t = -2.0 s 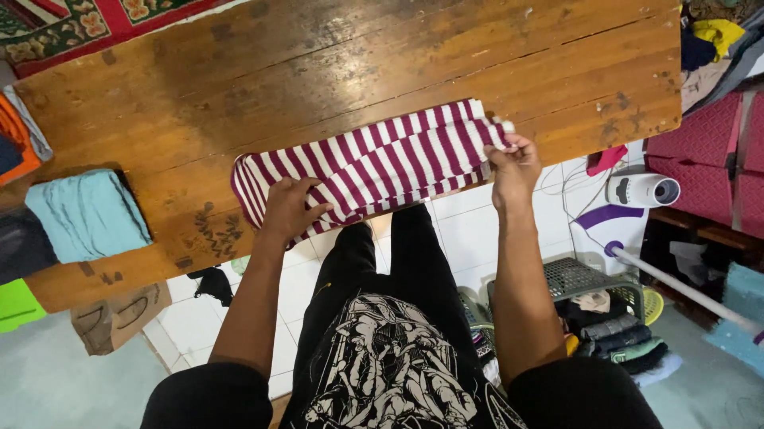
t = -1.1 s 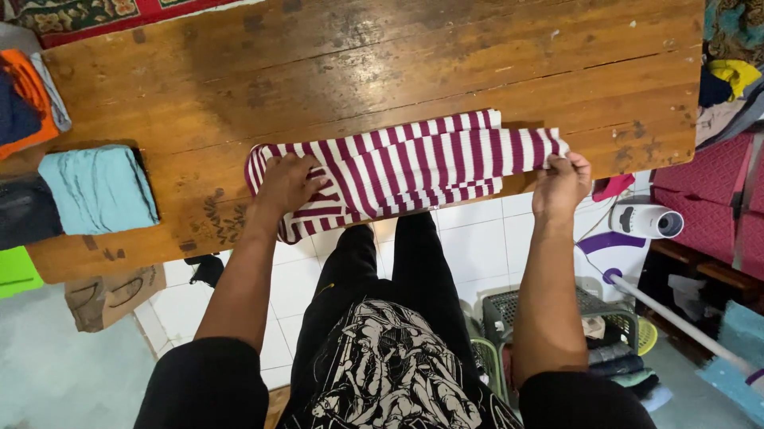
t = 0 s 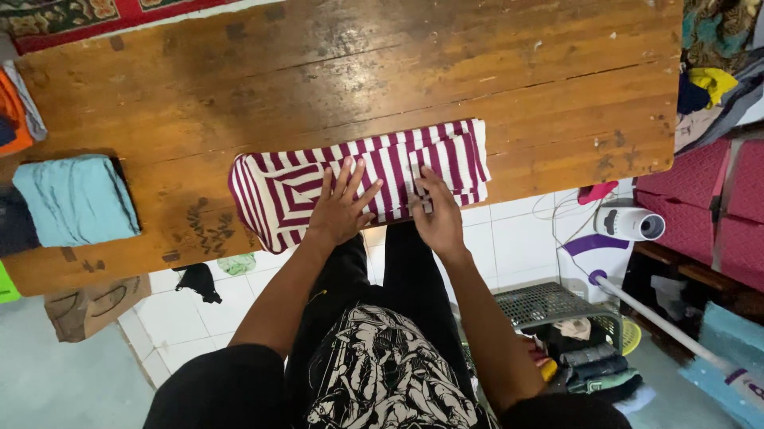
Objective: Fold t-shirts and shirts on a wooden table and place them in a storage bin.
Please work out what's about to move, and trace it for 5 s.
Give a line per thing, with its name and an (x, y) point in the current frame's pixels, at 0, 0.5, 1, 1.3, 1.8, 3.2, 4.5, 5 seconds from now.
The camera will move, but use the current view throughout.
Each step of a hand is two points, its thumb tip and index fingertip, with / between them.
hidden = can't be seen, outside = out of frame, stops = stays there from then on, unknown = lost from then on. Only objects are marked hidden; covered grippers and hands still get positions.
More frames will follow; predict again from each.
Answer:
maroon and white striped collared shirt: (361, 182) (367, 182) (363, 182) (345, 182) (321, 185) (325, 195) stops
left hand: (374, 217)/(381, 180) (378, 217)/(383, 180) (385, 215)/(387, 179) (413, 196)/(403, 168) (360, 177)/(357, 175) (348, 194)/(344, 172) (339, 201)/(319, 174) (331, 194)/(312, 169)
right hand: (415, 199)/(419, 180) (429, 170)/(447, 141) (452, 168)/(462, 153) (429, 181)/(446, 152) (389, 195)/(389, 171) (352, 210)/(357, 203) (342, 204)/(336, 173) (340, 200)/(331, 168)

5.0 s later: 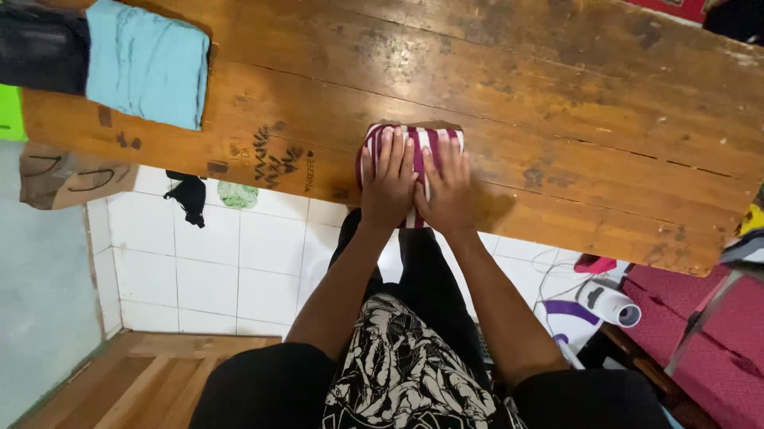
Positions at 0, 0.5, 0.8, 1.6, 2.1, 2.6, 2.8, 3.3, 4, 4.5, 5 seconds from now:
maroon and white striped collared shirt: (412, 170) (407, 160) (422, 157) (399, 261) (281, 329) (215, 303) (194, 278) (122, 221) outside outside outside
left hand: (415, 173)/(408, 141) (395, 171)/(384, 155) (369, 160)/(407, 136) (384, 282)/(368, 221) (312, 334)/(266, 275) (253, 292)/(203, 273) (186, 302)/(175, 269) (148, 250)/(137, 218) (37, 77)/(28, 63) outside outside/(30, 47)
right hand: (420, 182)/(430, 147) (418, 160)/(427, 139) (397, 221)/(407, 180) (496, 309)/(506, 205) (350, 312)/(314, 271) (266, 318)/(197, 297) (202, 258)/(185, 216) (59, 209)/(77, 207) outside outside outside

